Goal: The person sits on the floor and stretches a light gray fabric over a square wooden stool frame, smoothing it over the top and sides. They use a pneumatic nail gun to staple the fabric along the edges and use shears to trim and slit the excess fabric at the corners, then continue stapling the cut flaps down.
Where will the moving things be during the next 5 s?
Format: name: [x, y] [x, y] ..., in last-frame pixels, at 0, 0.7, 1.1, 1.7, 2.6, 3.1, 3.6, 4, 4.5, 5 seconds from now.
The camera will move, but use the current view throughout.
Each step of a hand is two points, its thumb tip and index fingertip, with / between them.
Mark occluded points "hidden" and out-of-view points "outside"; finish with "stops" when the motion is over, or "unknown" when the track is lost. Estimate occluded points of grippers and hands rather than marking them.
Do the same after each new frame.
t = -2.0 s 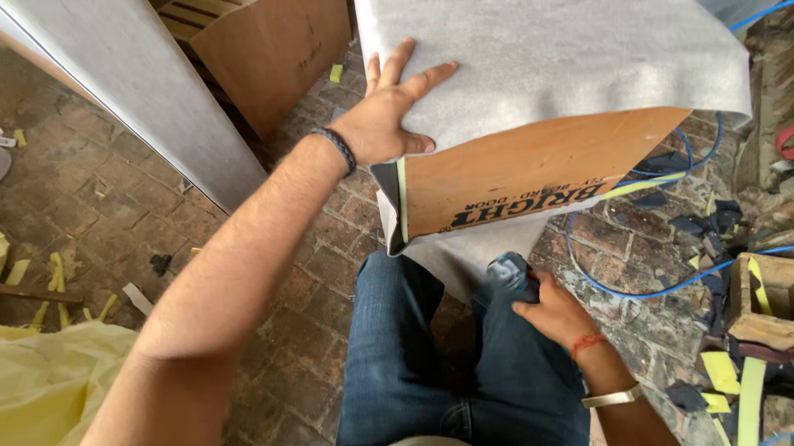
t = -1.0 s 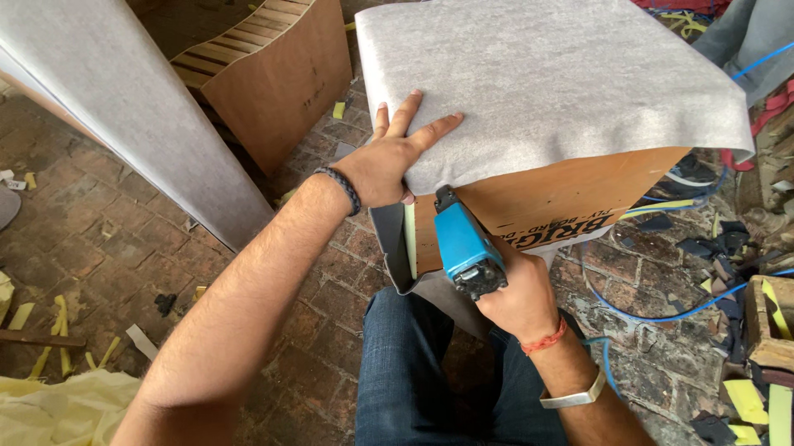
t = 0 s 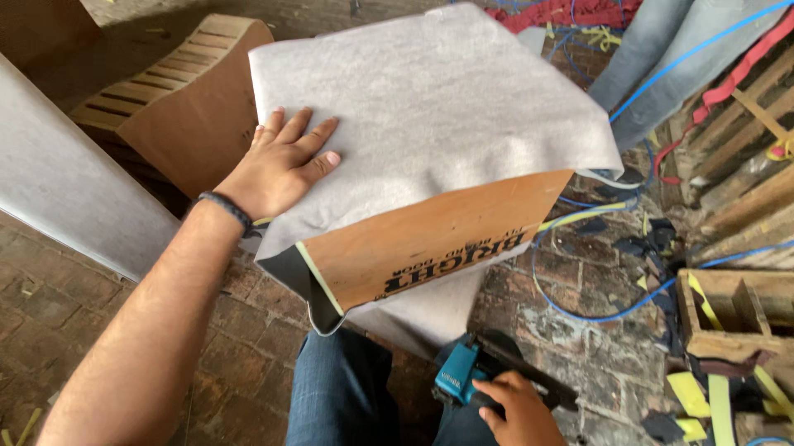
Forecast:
blue pneumatic staple gun: [478, 372] [489, 315] [489, 315] [489, 315] [523, 251] [489, 237] [430, 254] [397, 263] [348, 281] [424, 305]
light gray upholstery fabric: [428, 111] [449, 92] [445, 81] [433, 100] [425, 101] [435, 104] [421, 107] [417, 110] [412, 118] [412, 118]
left hand: [337, 157]/[333, 120] [395, 126]/[379, 89] [459, 139]/[476, 103] [454, 194]/[501, 169] [449, 201]/[505, 161] [429, 161]/[451, 112] [377, 222]/[411, 133] [361, 237]/[410, 138] [325, 160]/[375, 118] [355, 151]/[381, 125]
right hand: [481, 413]/[474, 376] [501, 130]/[495, 119] [500, 165]/[493, 188] [467, 202]/[450, 214] [493, 275]/[504, 271] [460, 262]/[462, 242] [417, 278]/[427, 265] [399, 285]/[406, 266] [367, 300]/[378, 293] [430, 325]/[446, 304]

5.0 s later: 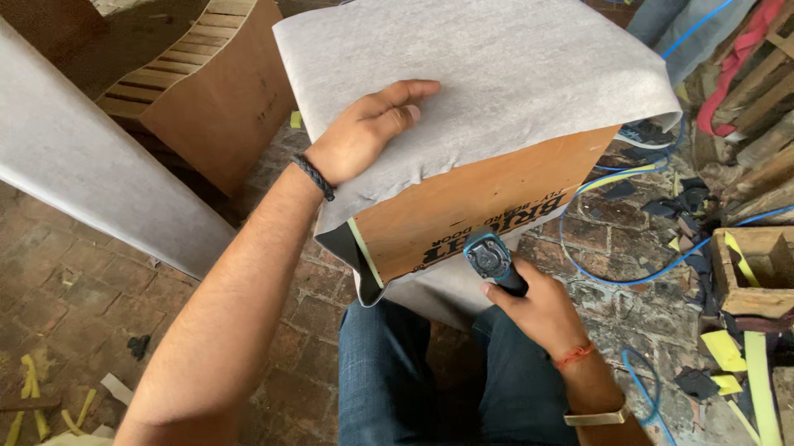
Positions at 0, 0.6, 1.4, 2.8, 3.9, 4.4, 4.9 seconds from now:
blue pneumatic staple gun: [494, 261] [551, 330] [603, 311] [603, 311] [554, 340] [594, 304] [649, 222]
square plywood stool frame: [471, 198] [471, 198] [475, 204] [480, 209] [459, 220] stops
light gray upholstery fabric: [471, 81] [468, 70] [459, 77] [442, 85] [419, 96] [415, 95] [409, 94]
left hand: [414, 116]/[434, 89] [541, 148]/[541, 57] [513, 161]/[567, 68] [604, 150]/[626, 84] [592, 165]/[631, 89] [590, 166]/[626, 88] [585, 172]/[625, 87]
right hand: [486, 288]/[499, 268] [538, 374]/[537, 328] [606, 145]/[597, 130] [604, 169]/[589, 181] [549, 384]/[571, 352] [565, 335]/[579, 322] [598, 247]/[617, 236]

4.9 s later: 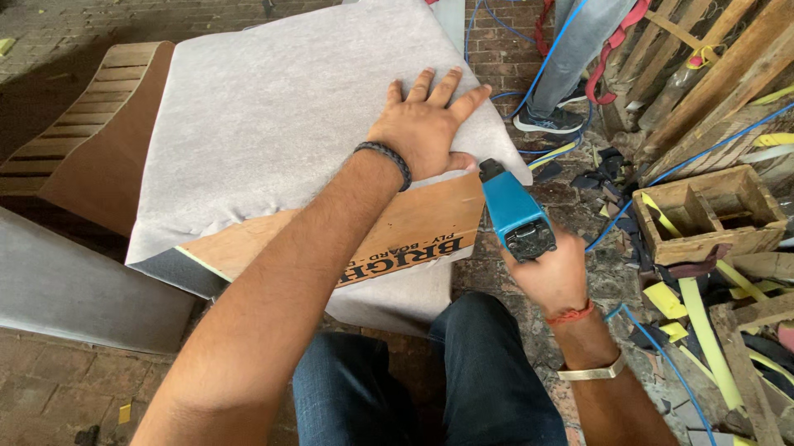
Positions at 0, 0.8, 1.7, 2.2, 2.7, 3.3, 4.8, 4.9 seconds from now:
blue pneumatic staple gun: [515, 216] [434, 239] [441, 248] [650, 295] [706, 316] outside [527, 391] [507, 388]
strip of metal staples: hidden hidden hidden hidden outside outside [540, 378] hidden
left hand: [472, 170]/[487, 86] [435, 68]/[467, 66] [431, 65]/[459, 81] [546, 303]/[551, 239] [566, 361]/[533, 352] [636, 404]/[613, 389] [472, 412]/[469, 388] [466, 412]/[458, 388]
right hand: [499, 238]/[513, 225] [434, 262]/[439, 236] [429, 274]/[442, 257] [601, 307]/[581, 254] [656, 313]/[638, 320] outside [573, 357]/[556, 339] [552, 363]/[539, 340]

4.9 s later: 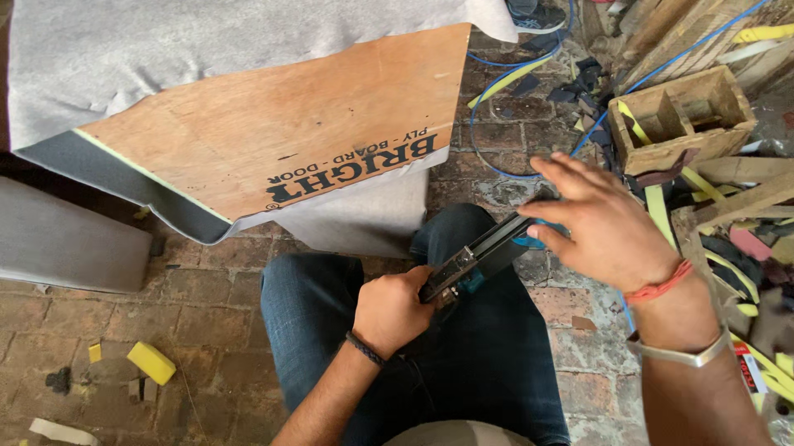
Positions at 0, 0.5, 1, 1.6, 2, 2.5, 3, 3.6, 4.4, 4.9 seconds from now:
blue pneumatic staple gun: [486, 256] [451, 175] [427, 189] [425, 139] [370, 96] [433, 87] [336, 130] [338, 123] [517, 151] [512, 170]
square plywood stool frame: [298, 118] [298, 118] [298, 118] [298, 118] [298, 118] [298, 118] [298, 118] [298, 118] [362, 95] [338, 124]
light gray upholstery fabric: [211, 35] [211, 35] [211, 35] [211, 35] [211, 35] [211, 35] [211, 35] [211, 35] outside outside
left hand: [443, 294]/[435, 273] [408, 259]/[402, 249] [384, 190]/[395, 199] [281, 59]/[288, 67] outside outside outside outside [481, 5]/outside [461, 69]/outside
right hand: [533, 233]/[520, 210] [472, 164]/[447, 164] [433, 185]/[417, 185] [391, 179]/[400, 155] [353, 131]/[363, 115] [399, 122]/[414, 121] [336, 159]/[337, 129] [346, 151]/[345, 114] [494, 169]/[482, 140] [503, 190]/[477, 163]

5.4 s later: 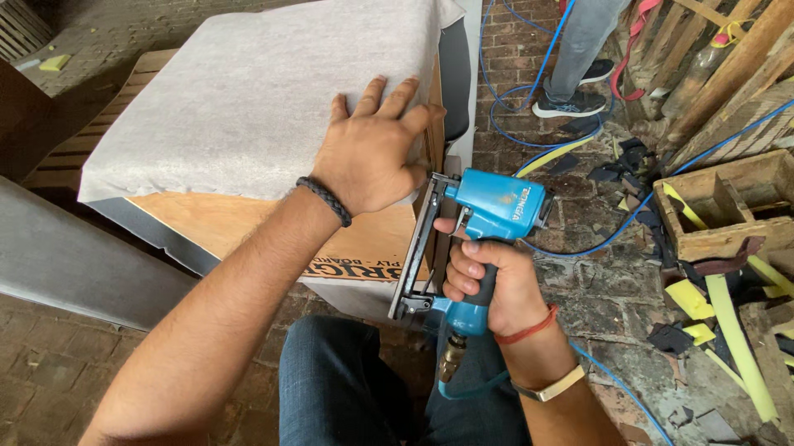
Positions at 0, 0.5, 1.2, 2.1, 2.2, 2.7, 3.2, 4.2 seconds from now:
blue pneumatic staple gun: [478, 229] [493, 218] [494, 224] [490, 237] [465, 274] [458, 331] [434, 343] [354, 301]
square plywood stool frame: [310, 217] [327, 227] [327, 227] [327, 227] [327, 227] [327, 227] [327, 227] [222, 221]
light gray upholstery fabric: [267, 99] [258, 114] [258, 114] [258, 114] [258, 114] [258, 114] [258, 114] [249, 89]
left hand: [418, 174]/[435, 108] [402, 145]/[433, 70] [373, 126]/[405, 61] [366, 115]/[394, 69] [381, 122]/[390, 88] [402, 149]/[376, 109] [395, 150]/[367, 108] [374, 151]/[348, 110]
right hand: [471, 246]/[440, 226] [487, 242]/[451, 226] [489, 246]/[460, 232] [480, 272]/[474, 262] [470, 301]/[472, 261] [465, 375]/[461, 333] [453, 351]/[457, 324] [317, 106]/[313, 76]

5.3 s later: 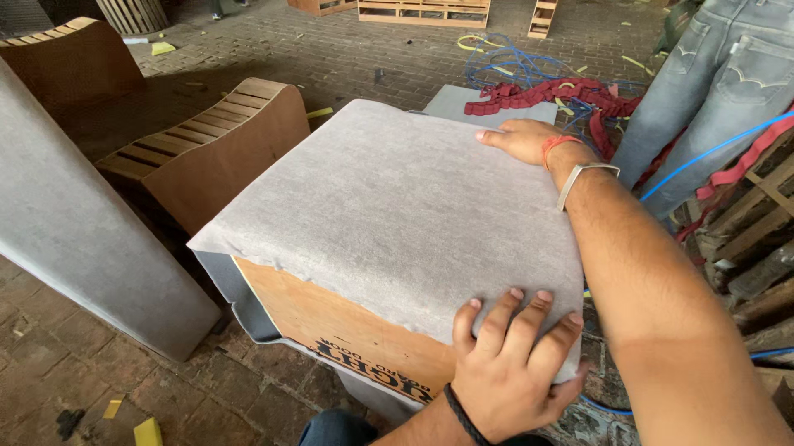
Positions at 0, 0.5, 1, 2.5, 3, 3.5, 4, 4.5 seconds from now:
square plywood stool frame: [354, 322] [450, 307] [424, 323] [454, 404] stops
light gray upholstery fabric: [403, 204] [430, 197] [450, 200] [462, 228] [457, 233] [459, 242] [447, 237] [458, 213]
left hand: [588, 375]/[574, 316] [412, 341]/[418, 294] [259, 187]/[292, 162] [301, 314]/[296, 296] [441, 326]/[450, 316] [368, 333]/[402, 339] [376, 351]/[395, 361] [360, 232]/[365, 202]
right hand: [479, 136]/[501, 129] [523, 159]/[546, 153] [396, 393]/[469, 288] [466, 413]/[465, 375] [544, 360]/[559, 366] [555, 352]/[566, 380] outside [431, 366]/[445, 308]

